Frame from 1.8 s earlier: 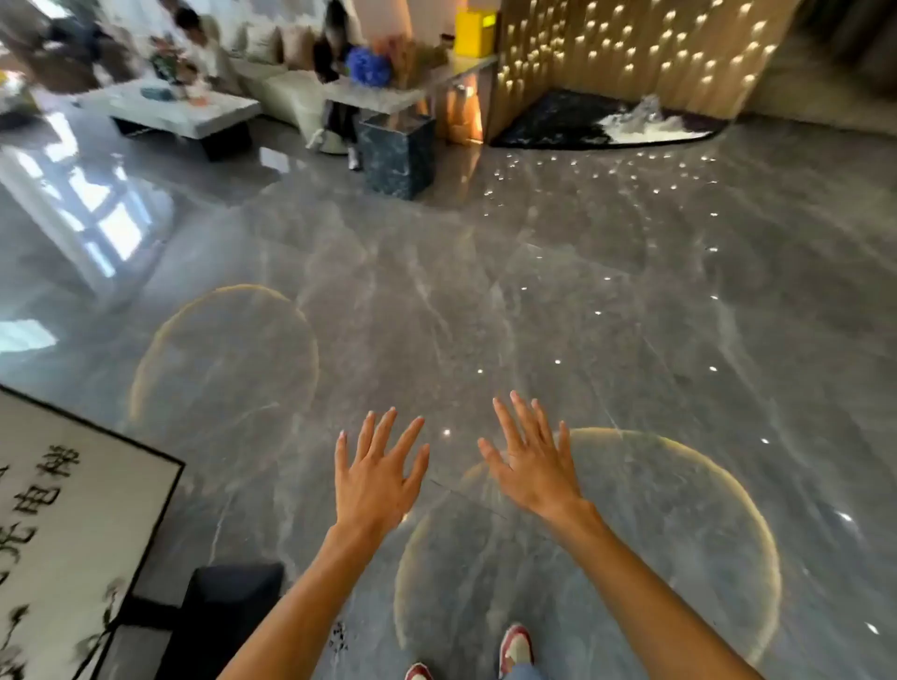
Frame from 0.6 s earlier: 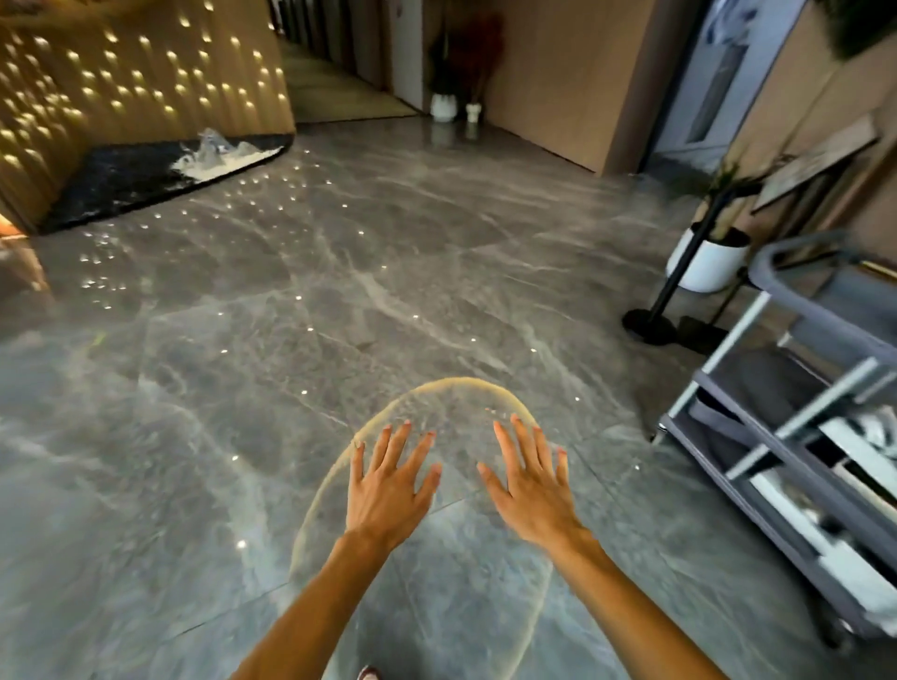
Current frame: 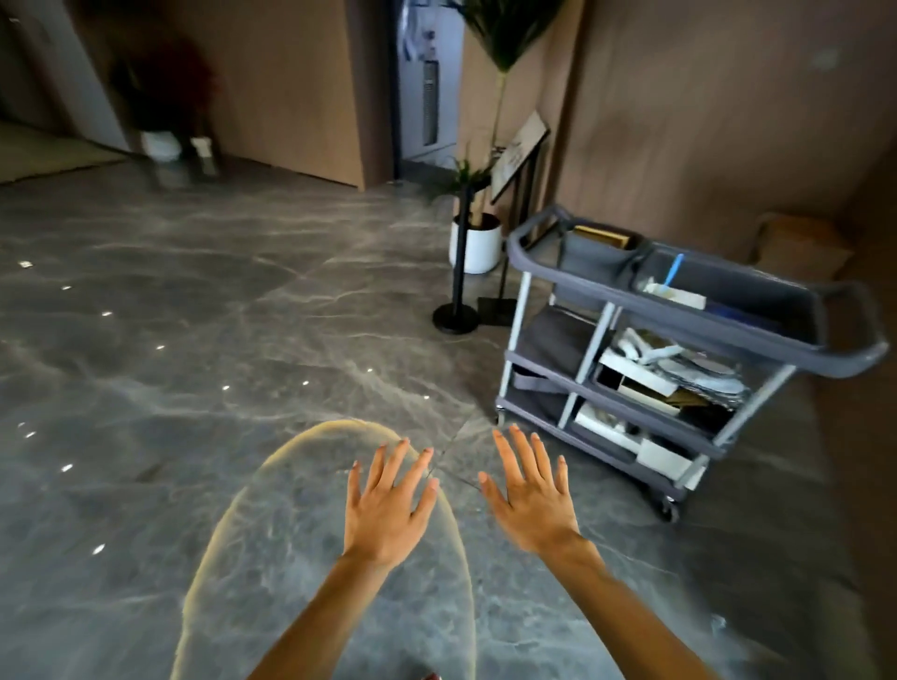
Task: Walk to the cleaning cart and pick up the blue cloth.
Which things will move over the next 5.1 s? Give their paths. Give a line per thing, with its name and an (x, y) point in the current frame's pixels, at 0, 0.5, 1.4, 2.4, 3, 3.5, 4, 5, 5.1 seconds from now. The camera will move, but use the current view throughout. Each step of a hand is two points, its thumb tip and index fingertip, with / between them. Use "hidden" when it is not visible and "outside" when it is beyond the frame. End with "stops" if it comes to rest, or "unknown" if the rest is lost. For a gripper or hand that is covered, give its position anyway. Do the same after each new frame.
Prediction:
left hand: (431, 482)/(426, 449) (510, 398)/(513, 374) (663, 363)/(667, 351) (758, 300)/(755, 300) (761, 291)/(763, 282) (763, 290)/(759, 288) (743, 308)/(740, 311) (727, 320)/(723, 316) (724, 318)/(721, 317)
right hand: (483, 474)/(500, 429) (553, 407)/(581, 381) (710, 372)/(740, 360) (792, 307)/(820, 294) (805, 280)/(831, 274) (805, 295)/(810, 293) (789, 324)/(784, 317) (764, 340)/(766, 337) (769, 339)/(765, 333)

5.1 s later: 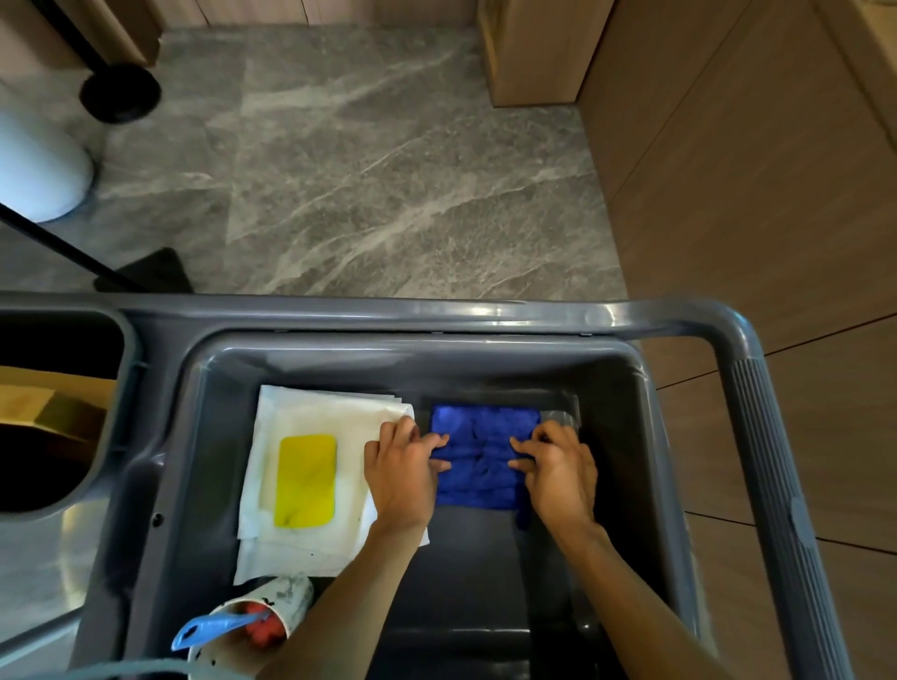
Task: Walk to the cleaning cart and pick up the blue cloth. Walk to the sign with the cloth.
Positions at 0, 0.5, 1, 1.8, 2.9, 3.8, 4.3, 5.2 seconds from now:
blue cloth: (482, 457) (488, 453) (497, 437) (592, 231) (666, 70) hidden hidden hidden
left hand: (443, 452)/(438, 431) (446, 449)/(441, 434) (449, 427)/(442, 411) (480, 187)/(463, 176) (357, 23)/outside unknown
right hand: (541, 462)/(531, 457) (539, 451)/(535, 442) (547, 432)/(548, 417) (708, 203)/(699, 182) outside unknown

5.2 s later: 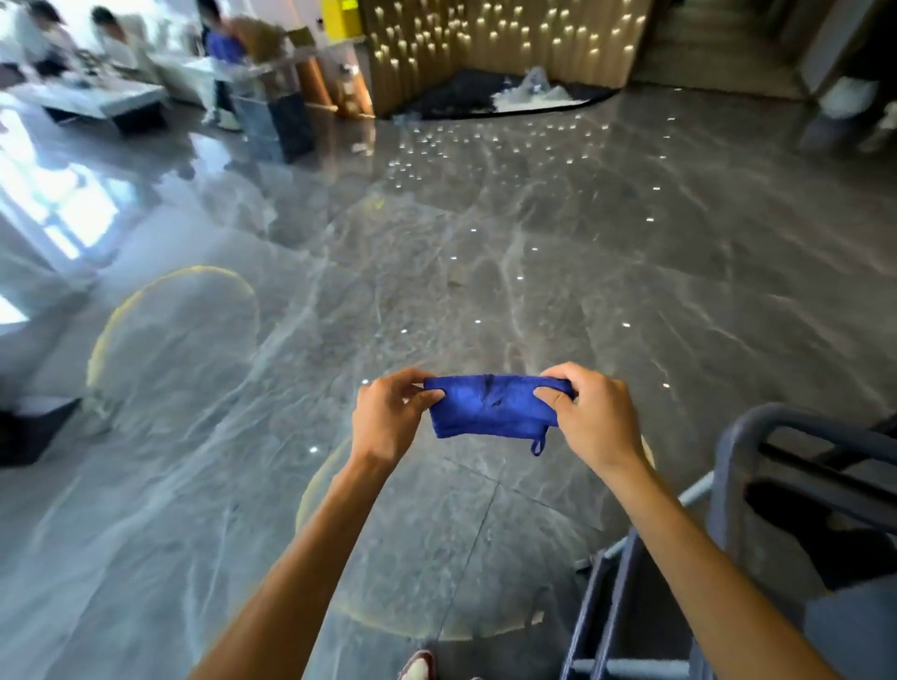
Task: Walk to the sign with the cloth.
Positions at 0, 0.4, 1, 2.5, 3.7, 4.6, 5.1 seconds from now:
blue cloth: (491, 407) (339, 411) (111, 411) outside outside outside outside
left hand: (435, 393)/(440, 387) (274, 419)/(275, 411) (34, 435)/(35, 424) outside outside outside outside
right hand: (543, 390)/(539, 383) (381, 382)/(378, 376) (155, 373)/(153, 368) outside outside outside outside

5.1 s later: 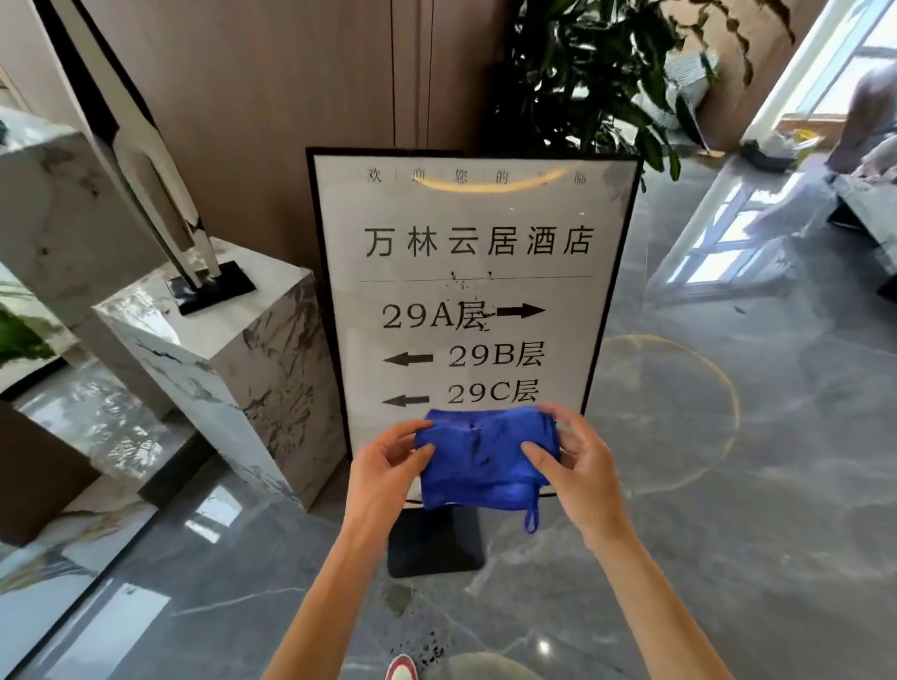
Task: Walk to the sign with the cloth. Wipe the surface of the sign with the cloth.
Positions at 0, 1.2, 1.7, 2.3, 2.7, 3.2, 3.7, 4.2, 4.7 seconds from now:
blue cloth: (484, 458) (521, 417) (520, 412) (654, 320) (577, 277) (526, 276) (518, 268) stops
left hand: (427, 452)/(431, 429) (467, 415)/(484, 385) (477, 386)/(495, 363) (337, 343)/(352, 316) (358, 326)/(345, 285) (350, 334)/(344, 291) (346, 337)/(340, 298) (349, 333)/(346, 300) (359, 279)/(336, 237)
right hand: (526, 449)/(539, 408) (538, 408)/(510, 405) (537, 407)/(508, 397) (682, 309)/(633, 298) (566, 275)/(553, 316) (518, 282)/(530, 248) (513, 264)/(532, 232) (519, 254)/(532, 234) (523, 259)/(535, 237)

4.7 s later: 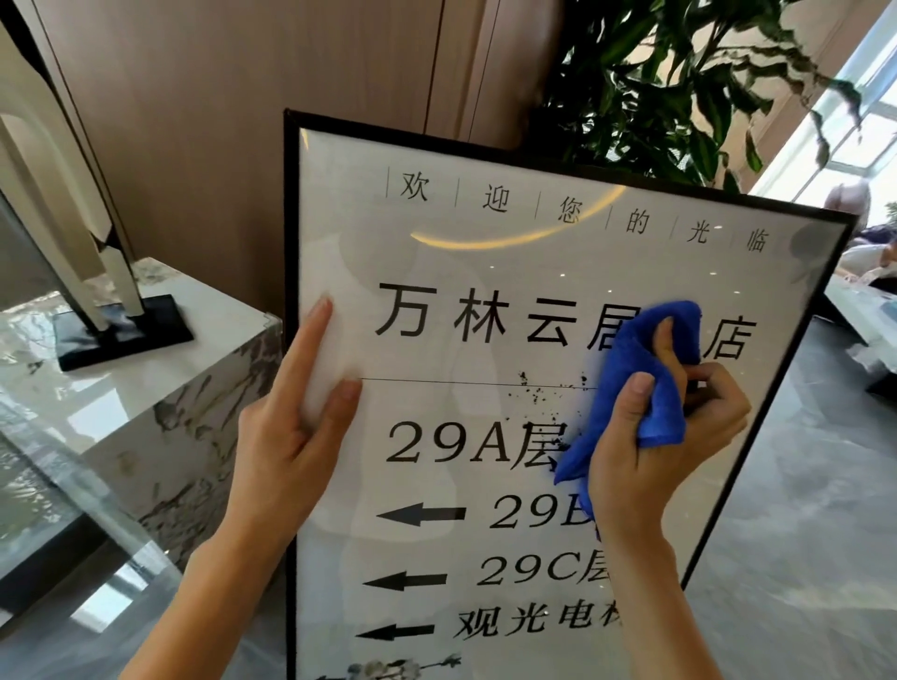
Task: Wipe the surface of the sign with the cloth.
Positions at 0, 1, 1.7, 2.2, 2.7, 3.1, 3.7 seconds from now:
blue cloth: (641, 383) (568, 429) (429, 481) (451, 546) (707, 462) (644, 474) (380, 616)
left hand: (356, 380)/(322, 297) (325, 397)/(310, 330) (321, 396)/(305, 332) (324, 392)/(304, 329) (316, 432)/(307, 383) (313, 486)/(318, 446) (335, 495)/(309, 454)
right hand: (655, 369)/(672, 332) (571, 410)/(596, 387) (410, 482)/(413, 445) (436, 558)/(436, 499) (713, 441)/(754, 399) (643, 463)/(688, 427) (370, 618)/(371, 571)

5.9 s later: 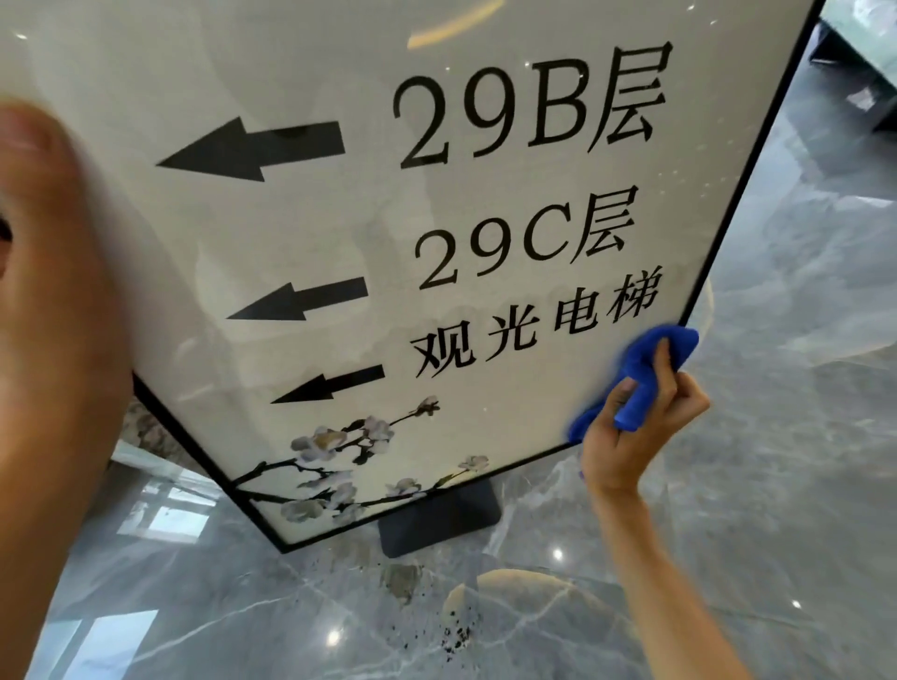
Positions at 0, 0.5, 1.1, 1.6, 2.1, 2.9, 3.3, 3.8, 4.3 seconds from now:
blue cloth: hidden hidden (487, 372) (561, 254) (302, 374) (341, 102) outside outside outside

